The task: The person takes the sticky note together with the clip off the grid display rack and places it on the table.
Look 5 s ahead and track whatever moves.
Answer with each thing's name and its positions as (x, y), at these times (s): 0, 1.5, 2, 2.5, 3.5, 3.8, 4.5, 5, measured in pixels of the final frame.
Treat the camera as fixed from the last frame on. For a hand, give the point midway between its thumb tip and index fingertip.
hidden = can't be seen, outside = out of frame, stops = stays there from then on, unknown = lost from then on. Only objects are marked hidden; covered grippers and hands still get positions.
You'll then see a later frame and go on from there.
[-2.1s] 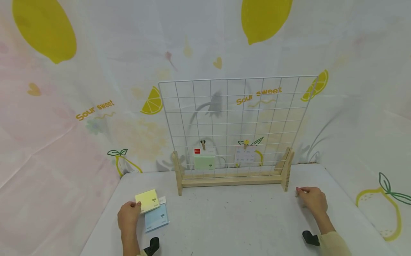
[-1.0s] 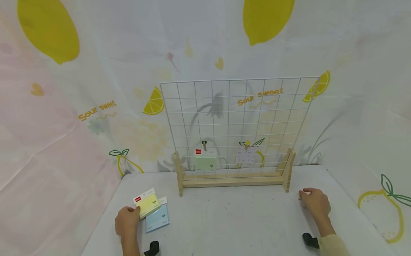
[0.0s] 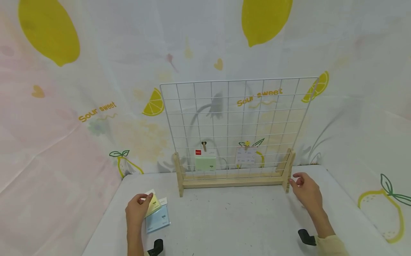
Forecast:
left hand: (144, 197) (162, 184) (169, 182) (178, 179) (184, 174) (184, 172) (187, 170) (190, 168)
right hand: (289, 179) (267, 168) (260, 165) (255, 163) (235, 160) (229, 161) (215, 157) (206, 154)

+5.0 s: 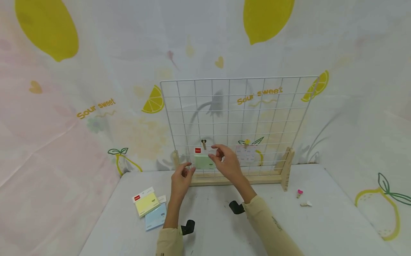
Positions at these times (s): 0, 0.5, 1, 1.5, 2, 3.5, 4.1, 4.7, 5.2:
green sticky note pack: (204, 159) (204, 159) (204, 159) (204, 159) (204, 159) (205, 162) (201, 163) (194, 166) (190, 169)
wooden clip with black decoration: (204, 144) (204, 144) (204, 144) (204, 143) (204, 143) (207, 143) (212, 148) (221, 156) (231, 161)
left hand: (189, 166) (191, 166) (193, 164) (193, 162) (194, 162) (193, 164) (189, 166) (183, 168) (178, 170)
right hand: (206, 152) (202, 149) (199, 144) (199, 142) (199, 141) (203, 141) (208, 146) (218, 156) (227, 161)

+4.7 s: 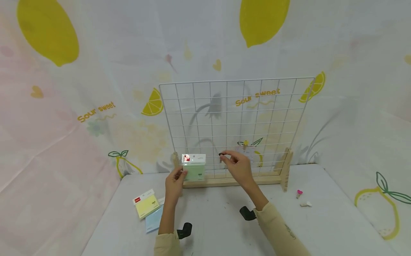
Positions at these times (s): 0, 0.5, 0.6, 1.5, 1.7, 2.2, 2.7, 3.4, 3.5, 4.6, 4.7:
green sticky note pack: (193, 167) (190, 170) (189, 171) (176, 179) (174, 181) (163, 185) (155, 189) (148, 193) (148, 194) (146, 201) (147, 201)
wooden clip with black decoration: (220, 156) (230, 162) (232, 163) (250, 171) (254, 172) (266, 176) (278, 180) (298, 183) (299, 185) (305, 199) (305, 199)
left hand: (182, 170) (178, 172) (177, 172) (164, 181) (163, 183) (151, 188) (142, 193) (134, 199) (134, 199) (131, 209) (131, 211)
right hand: (217, 156) (226, 162) (228, 163) (247, 171) (251, 172) (264, 176) (276, 180) (298, 182) (299, 183) (306, 198) (307, 198)

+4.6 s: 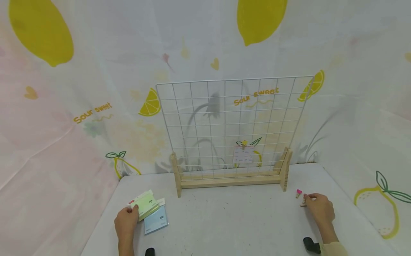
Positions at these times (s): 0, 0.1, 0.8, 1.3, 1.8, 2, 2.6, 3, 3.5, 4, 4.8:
left hand: (129, 211) (129, 212) (134, 204) (149, 191) (164, 183) (171, 181) (192, 174) (197, 172) (205, 168) (213, 166) (226, 165)
right hand: (306, 197) (306, 197) (301, 185) (291, 177) (283, 170) (280, 168) (269, 161) (264, 158) (256, 154) (252, 150) (245, 146)

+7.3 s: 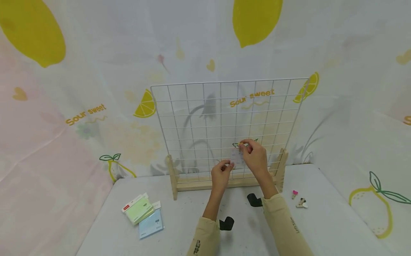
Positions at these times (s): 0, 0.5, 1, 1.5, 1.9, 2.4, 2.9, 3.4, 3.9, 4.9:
white patterned note: (238, 159) (237, 159) (238, 159) (238, 160) (234, 162) (227, 166) (216, 171) (203, 174) (183, 178) (151, 187)
wooden clip with yellow decoration: (241, 146) (240, 146) (241, 145) (243, 147) (248, 149) (254, 151) (258, 158) (264, 165) (274, 169) (285, 178)
left hand: (229, 163) (229, 163) (230, 163) (229, 164) (223, 166) (216, 170) (205, 174) (190, 179) (171, 183) (138, 196)
right hand: (237, 144) (237, 144) (237, 144) (241, 145) (245, 146) (251, 150) (256, 157) (263, 165) (273, 170) (283, 178)

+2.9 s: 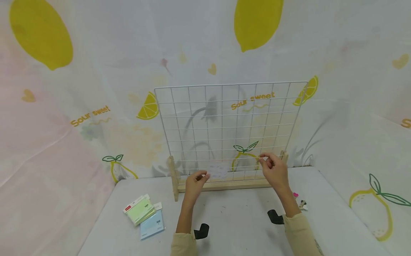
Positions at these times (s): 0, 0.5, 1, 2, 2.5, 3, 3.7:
white patterned note: (217, 171) (204, 174) (184, 178) (153, 188) (146, 194) (143, 199) (142, 204)
wooden clip with yellow decoration: (259, 159) (265, 166) (274, 170) (285, 180) (288, 186) (289, 193) (291, 197)
left hand: (206, 175) (191, 180) (172, 184) (140, 197) (133, 206) (130, 211) (131, 217)
right hand: (257, 159) (264, 166) (273, 171) (284, 180) (287, 185) (289, 192) (294, 196)

